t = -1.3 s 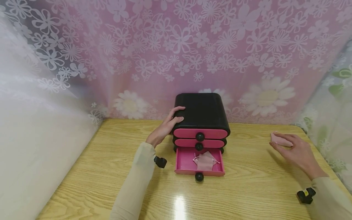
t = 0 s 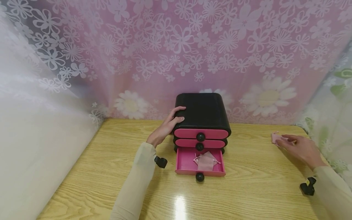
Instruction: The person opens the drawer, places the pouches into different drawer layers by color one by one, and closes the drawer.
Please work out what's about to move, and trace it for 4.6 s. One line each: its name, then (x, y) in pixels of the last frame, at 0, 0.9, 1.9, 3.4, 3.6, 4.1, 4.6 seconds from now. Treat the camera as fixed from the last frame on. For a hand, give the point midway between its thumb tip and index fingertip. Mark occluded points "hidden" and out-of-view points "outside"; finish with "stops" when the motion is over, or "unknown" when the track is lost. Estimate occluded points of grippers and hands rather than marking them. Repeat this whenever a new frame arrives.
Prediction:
pink drawstring pouch: (279, 139) (277, 141) (273, 145) (261, 150) (258, 151) (251, 154) (245, 157)
right hand: (282, 139) (281, 142) (279, 144) (268, 149) (265, 150) (259, 153) (253, 157)

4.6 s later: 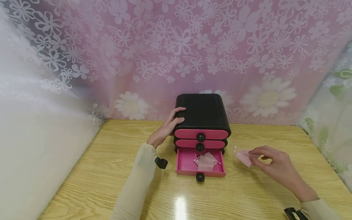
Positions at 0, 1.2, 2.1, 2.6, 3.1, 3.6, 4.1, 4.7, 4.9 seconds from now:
pink drawstring pouch: (245, 157) (226, 162) (212, 161) (206, 160) (203, 160) (202, 162) (203, 161) (202, 157) (202, 157)
right hand: (253, 158) (234, 163) (220, 162) (214, 161) (211, 160) (209, 162) (213, 164) (212, 178) (210, 180)

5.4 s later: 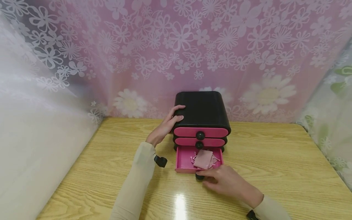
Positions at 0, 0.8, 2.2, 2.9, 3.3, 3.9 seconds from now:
pink drawer with black knob: (200, 162) (200, 161) (200, 158) (199, 155) (199, 154) (199, 151)
right hand: (204, 179) (203, 176) (204, 169) (204, 164) (204, 161) (204, 156)

